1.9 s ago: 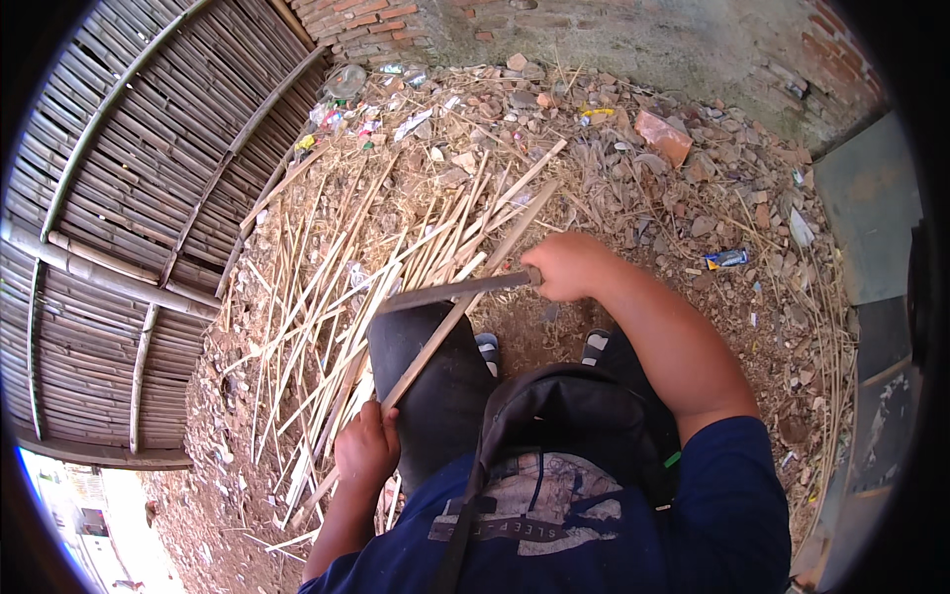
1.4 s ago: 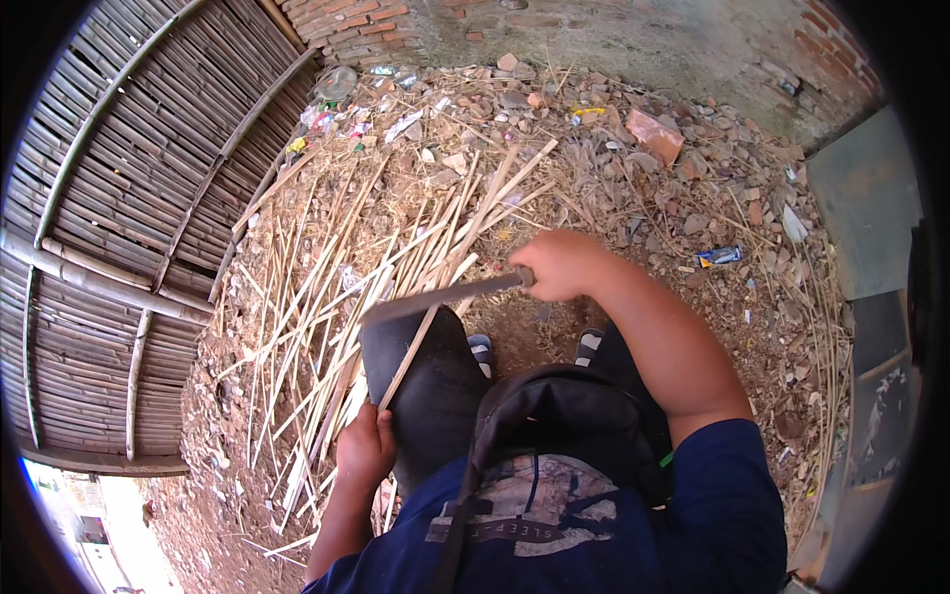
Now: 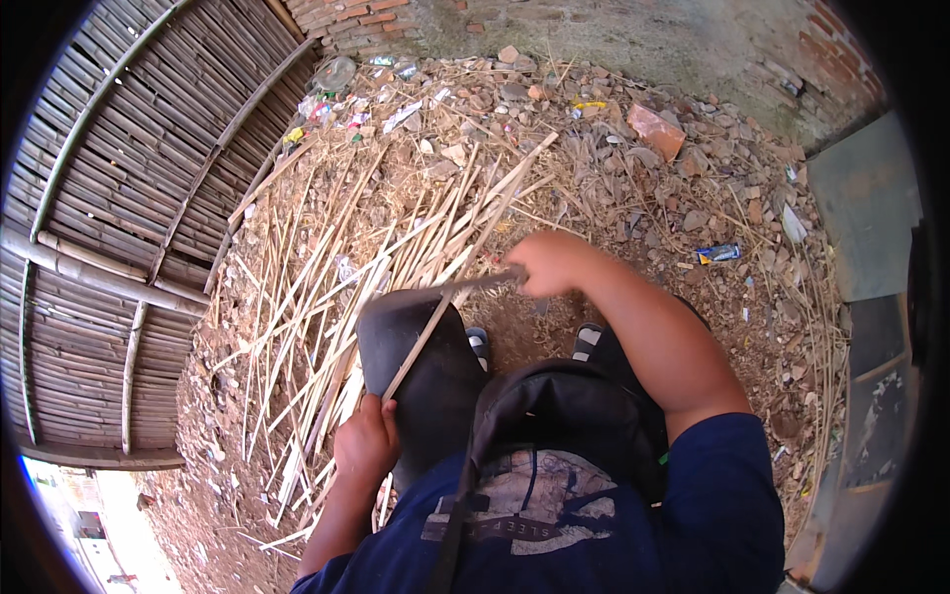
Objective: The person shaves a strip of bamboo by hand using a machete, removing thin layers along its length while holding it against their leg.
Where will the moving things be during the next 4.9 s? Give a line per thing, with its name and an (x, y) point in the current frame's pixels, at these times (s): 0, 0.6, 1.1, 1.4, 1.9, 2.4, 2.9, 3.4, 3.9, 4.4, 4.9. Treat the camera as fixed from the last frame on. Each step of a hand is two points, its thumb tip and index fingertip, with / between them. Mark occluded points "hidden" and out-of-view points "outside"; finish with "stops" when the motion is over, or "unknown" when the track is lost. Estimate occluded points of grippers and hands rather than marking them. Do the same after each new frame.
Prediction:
machete: (460, 287) (518, 210) (515, 193) (460, 285) (509, 185) (494, 188) (508, 198) (505, 202) (468, 250) (491, 216) (488, 213)
thin brownish bamboo strip: (453, 290) (461, 292) (458, 286) (453, 289) (456, 274) (428, 263) (446, 289) stops
left hand: (390, 403)/(379, 414) (391, 403)/(377, 411) (391, 399)/(378, 408) (389, 399)/(376, 409) (382, 406)/(373, 408) (369, 423)/(367, 435) (383, 414)/(374, 423) (378, 410)/(370, 421) stops
right hand: (533, 277)/(524, 265) (558, 250)/(559, 234) (551, 248)/(554, 231) (528, 287)/(528, 267) (534, 240)/(544, 205) (545, 248)/(549, 221) (543, 247)/(546, 231) (541, 251)/(543, 230) (522, 280)/(521, 267) (539, 261)/(542, 242) (533, 258)/(537, 233)

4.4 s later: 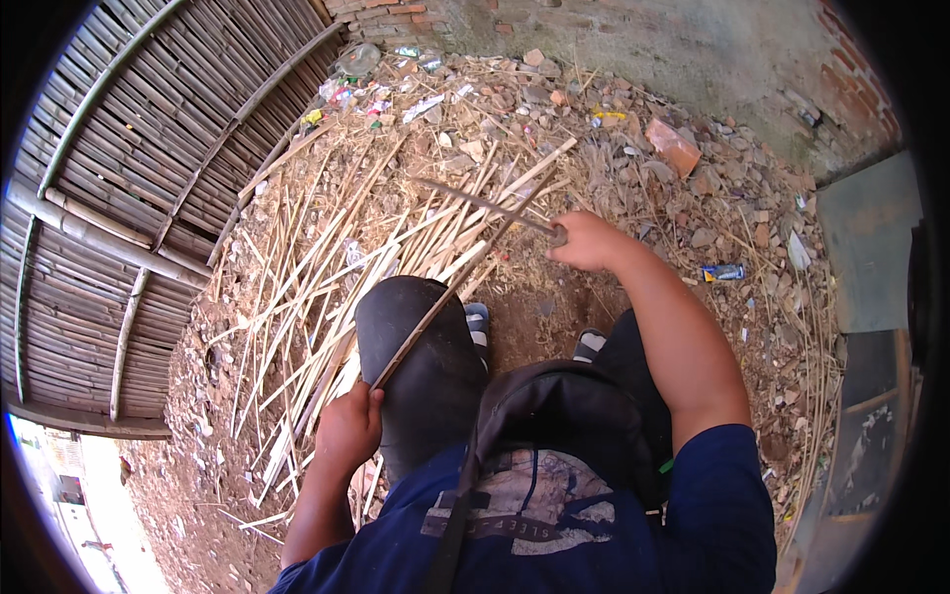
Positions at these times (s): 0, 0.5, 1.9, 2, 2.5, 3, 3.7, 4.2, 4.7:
machete: (505, 212) (502, 209) (519, 194) (517, 194) (495, 218) (551, 170) (473, 259) (468, 273) (646, 131)
thin brownish bamboo strip: (453, 287) (458, 282) (456, 274) (457, 274) (442, 277) (456, 267) (451, 280) (456, 282) (340, 260)
left hand: (377, 392)/(367, 405) (377, 392)/(366, 405) (377, 389)/(370, 395) (376, 389)/(370, 398) (375, 389)/(367, 404) (376, 386)/(367, 400) (375, 386)/(369, 401) (378, 385)/(372, 398) (279, 381)/(287, 394)
right hand: (549, 260)/(553, 243) (543, 257)/(549, 233) (548, 251)/(553, 228) (551, 247)/(557, 223) (544, 263)/(546, 242) (573, 229)/(580, 210) (543, 269)/(543, 253) (542, 267)/(537, 251) (636, 183)/(645, 180)

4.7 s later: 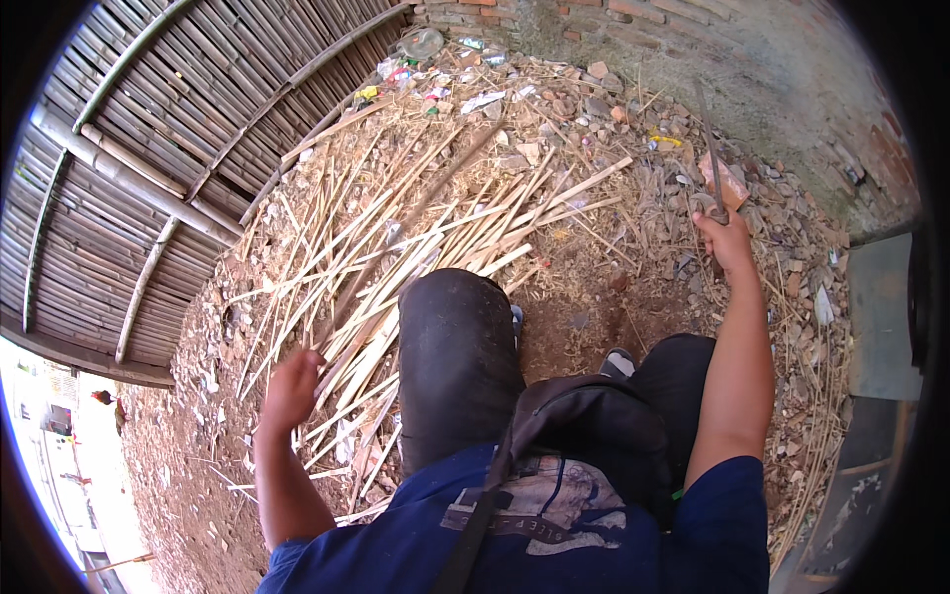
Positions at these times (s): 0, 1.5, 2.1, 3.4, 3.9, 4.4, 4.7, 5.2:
machete: (714, 166) (706, 199) (705, 204) (701, 211) (687, 252) (590, 202) (512, 292) (534, 268)
wide pale bamboo strip: (482, 272) (482, 272) (482, 272) (481, 323) (392, 177) (472, 203) (532, 285) (527, 302)
left hand: (309, 351)/(313, 364) (416, 330)/(402, 312) (419, 329)/(415, 312) (431, 335)/(423, 329) (388, 262)/(384, 259) (406, 302)/(397, 309) (438, 366)/(414, 368) (393, 411)/(372, 403)
right hand: (697, 215)/(704, 214) (704, 258)/(715, 261) (702, 260)/(713, 262) (700, 267)/(718, 256) (682, 266)/(696, 251) (628, 261)/(638, 245) (577, 310)/(582, 292) (587, 301)/(592, 283)

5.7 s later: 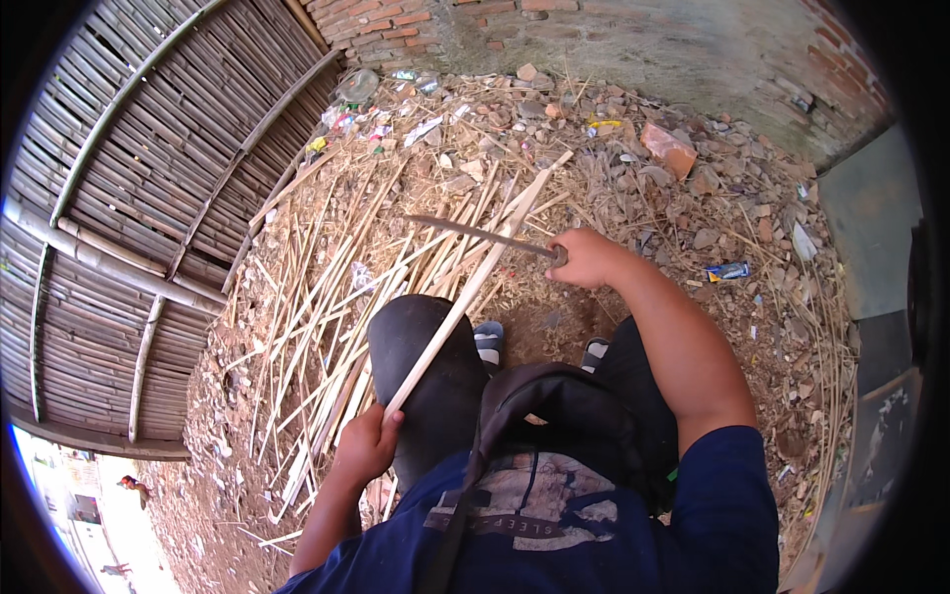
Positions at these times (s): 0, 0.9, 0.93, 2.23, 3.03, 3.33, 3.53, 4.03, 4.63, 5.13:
machete: (497, 239) (520, 212) (512, 218) (538, 188) (501, 271) (521, 221) (539, 257) (538, 259) (552, 217) (556, 205)
wide pale bamboo strip: (468, 294) (469, 302) (468, 301) (449, 300) (471, 294) stops
right hand: (545, 280)/(547, 261) (560, 263)/(563, 242) (559, 265)/(562, 242) (559, 255)/(567, 251) (553, 293)/(548, 274) (567, 267)/(567, 243) (561, 282)/(561, 261) (562, 284)/(557, 260) (581, 251)/(586, 230) (582, 262)/(588, 250)

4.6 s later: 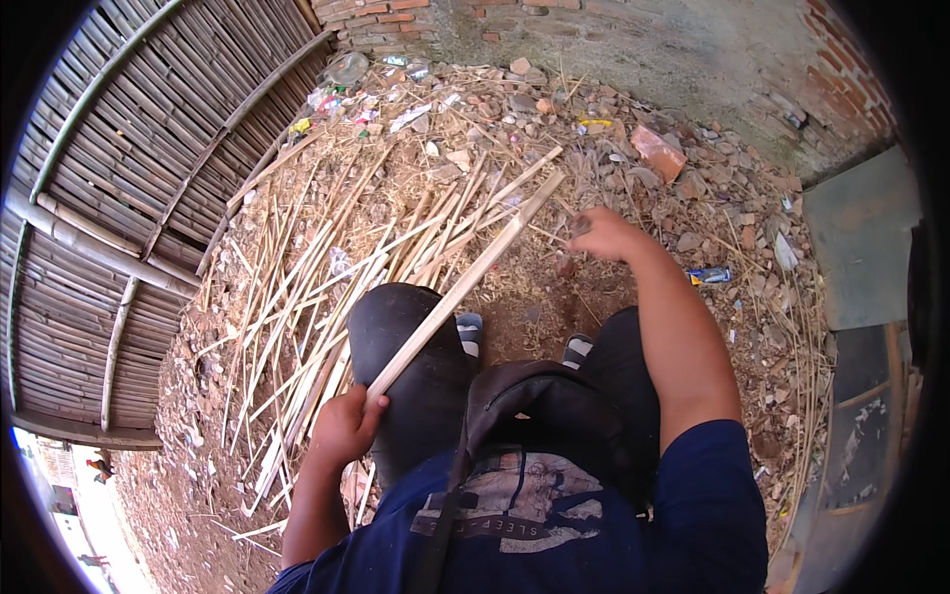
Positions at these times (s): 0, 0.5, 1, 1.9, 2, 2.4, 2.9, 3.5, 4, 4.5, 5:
machete: (542, 211) (547, 199) (541, 221) (504, 211) (496, 216) (507, 205) (510, 202) (458, 282) (465, 283) (497, 215) (479, 231)
wide pale bamboo strip: (462, 287) (459, 285) (454, 282) (454, 297) (452, 294) (449, 279) (446, 287) (445, 299) (452, 295) (451, 274) (439, 279)
right hand: (570, 246)/(575, 226) (570, 257)/(576, 246) (554, 260)/(560, 239) (551, 255)/(555, 246) (547, 261)/(553, 249) (542, 258)/(548, 239) (553, 255)/(556, 237) (524, 300)/(519, 272) (523, 301)/(525, 281) (550, 261)/(557, 237) (535, 266)/(533, 252)

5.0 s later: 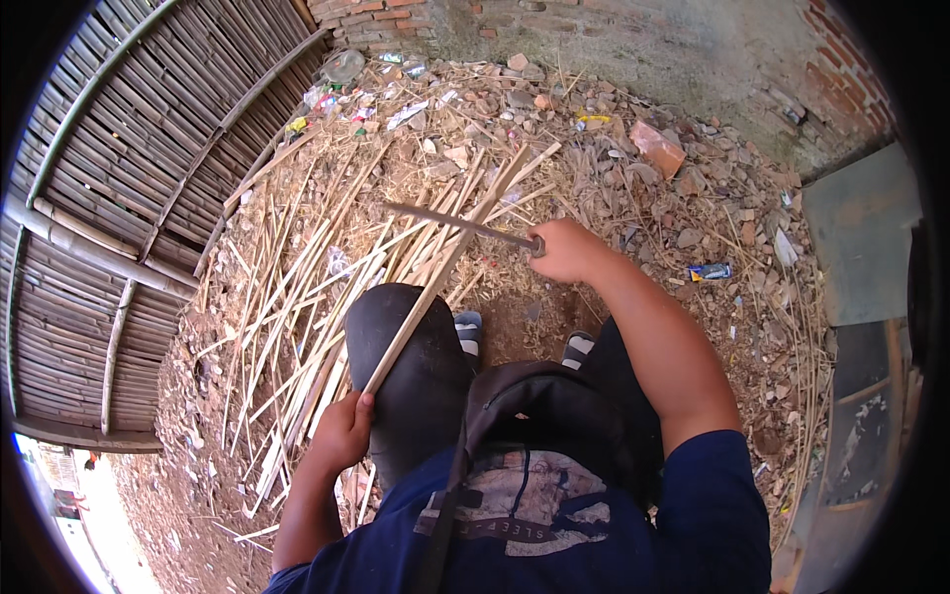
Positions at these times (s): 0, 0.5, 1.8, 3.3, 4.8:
machete: (478, 229) (460, 254) (460, 258) (491, 244) (501, 188)
right hand: (535, 263)/(533, 249) (529, 266)/(523, 252) (536, 269)/(526, 250) (540, 261)/(535, 249) (555, 236)/(552, 218)

